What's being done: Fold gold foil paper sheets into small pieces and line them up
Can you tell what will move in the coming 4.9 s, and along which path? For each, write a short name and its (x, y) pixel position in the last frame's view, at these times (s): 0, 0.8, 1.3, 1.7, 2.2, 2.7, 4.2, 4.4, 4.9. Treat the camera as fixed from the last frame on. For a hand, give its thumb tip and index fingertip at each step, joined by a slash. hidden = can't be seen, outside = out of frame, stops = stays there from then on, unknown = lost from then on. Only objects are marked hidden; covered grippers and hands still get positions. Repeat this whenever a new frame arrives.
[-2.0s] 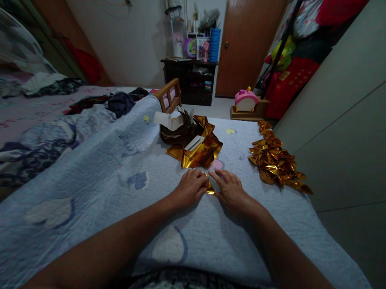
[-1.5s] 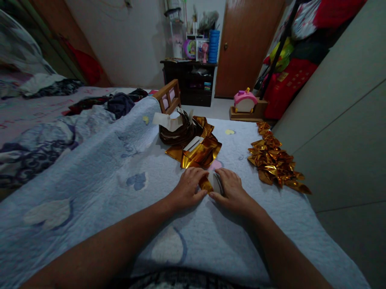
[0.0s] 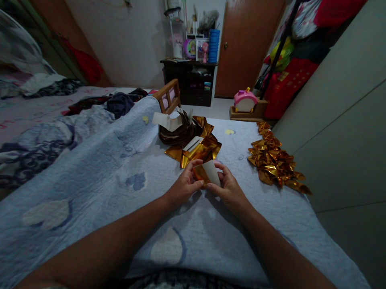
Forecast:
gold foil paper sheet with white back: (207, 174) (210, 184) (209, 183) (209, 189) (208, 189) (209, 191) stops
left hand: (208, 182)/(203, 163) (209, 187)/(207, 171) (208, 179)/(206, 182) (205, 184)/(207, 175) (204, 185)/(207, 177) (207, 185)/(210, 183) stops
right hand: (206, 186)/(211, 166) (210, 183)/(211, 171) (216, 175)/(214, 175) (215, 180)/(214, 181) (217, 183)/(215, 183) (216, 181)/(214, 180) (215, 186)/(208, 186) stops

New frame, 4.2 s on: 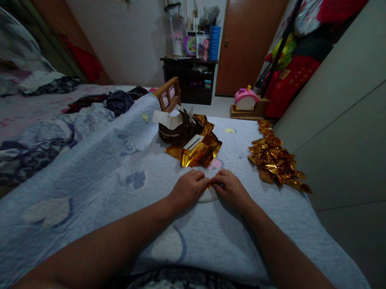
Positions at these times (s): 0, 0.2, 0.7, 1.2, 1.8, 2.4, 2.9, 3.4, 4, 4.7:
right hand: (215, 184)/(208, 185) (214, 184)/(208, 184) (214, 184)/(208, 186) (214, 183)/(208, 185) (217, 184)/(211, 188) (215, 184)/(209, 184) (216, 185)/(209, 187) (218, 188)/(211, 187) (225, 192)/(220, 195) (218, 194)/(218, 187)

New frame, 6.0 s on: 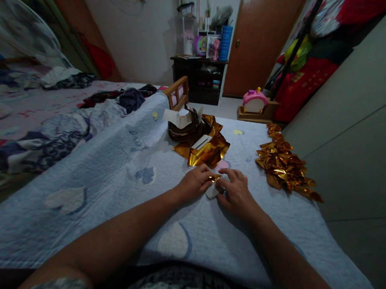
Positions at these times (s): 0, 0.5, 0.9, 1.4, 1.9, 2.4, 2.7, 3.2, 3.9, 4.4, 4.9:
left hand: (212, 182)/(217, 177) (210, 183)/(216, 178) (208, 186)/(215, 178) (207, 187)/(216, 179) (209, 187)/(215, 180) (208, 188)/(215, 180) (208, 185)/(216, 179) (209, 189)/(216, 179) stops
right hand: (221, 192)/(217, 189) (212, 193)/(210, 197) (211, 188)/(212, 191) (213, 186)/(212, 189) (213, 185)/(212, 188) (213, 186)/(211, 186) (213, 185)/(211, 187) (213, 185)/(211, 187) (212, 187)/(210, 185) (214, 188)/(216, 180) (223, 182)/(220, 176)

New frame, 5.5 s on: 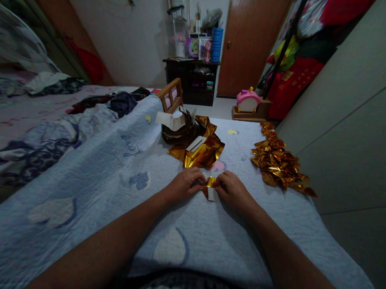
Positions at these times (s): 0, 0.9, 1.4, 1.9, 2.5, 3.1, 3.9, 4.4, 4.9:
gold foil paper sheet with white back: (210, 187) (209, 186) (211, 187) (212, 190) (210, 188) (205, 180) (203, 188) (203, 185) (204, 182)
left hand: (203, 186)/(204, 184) (208, 187)/(208, 186) (210, 189)/(211, 188) (209, 188)/(210, 189) (204, 183)/(207, 184) (203, 175)/(204, 174) (202, 180)/(206, 181) (200, 183)/(203, 185) (204, 192)/(202, 190)
right hand: (218, 186)/(216, 188) (216, 197)/(210, 189) (217, 183)/(216, 183) (218, 183)/(217, 185) (215, 181)/(216, 179) (221, 185)/(213, 181) (209, 195)/(205, 198) (205, 195)/(203, 198) (206, 191)/(205, 193)

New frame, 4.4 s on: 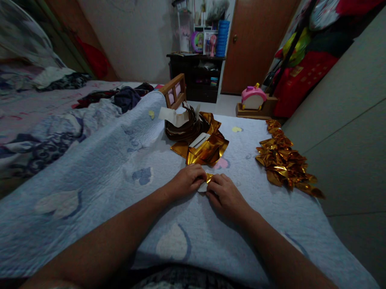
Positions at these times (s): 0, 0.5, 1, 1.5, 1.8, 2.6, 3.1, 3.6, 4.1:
left hand: (203, 180)/(206, 182) (207, 189)/(204, 187) (207, 184)/(205, 189) (205, 191)/(205, 191) (205, 187)/(204, 190) (203, 187)/(200, 190) stops
right hand: (207, 192)/(206, 195) (209, 188)/(208, 191) (210, 189)/(210, 192) (211, 191)/(209, 194) (213, 190)/(212, 193) (212, 189)/(210, 186) stops

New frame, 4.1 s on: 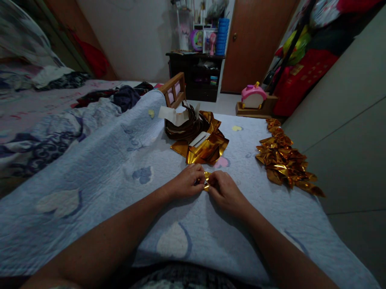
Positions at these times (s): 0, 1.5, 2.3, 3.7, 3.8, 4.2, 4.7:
gold foil paper sheet with white back: (207, 181) (207, 182) (208, 179) (211, 176) stops
left hand: (203, 184)/(201, 187) (203, 185)/(204, 187) (203, 184)/(207, 175) (207, 184)/(207, 183) (208, 181)/(208, 182) (213, 182)/(215, 180) (212, 181)/(216, 182)
right hand: (210, 185)/(209, 185) (213, 189)/(209, 185) (214, 186)/(208, 185) (219, 181)/(215, 184) (219, 180)/(215, 183) (218, 181)/(214, 182) (221, 181)/(219, 183)

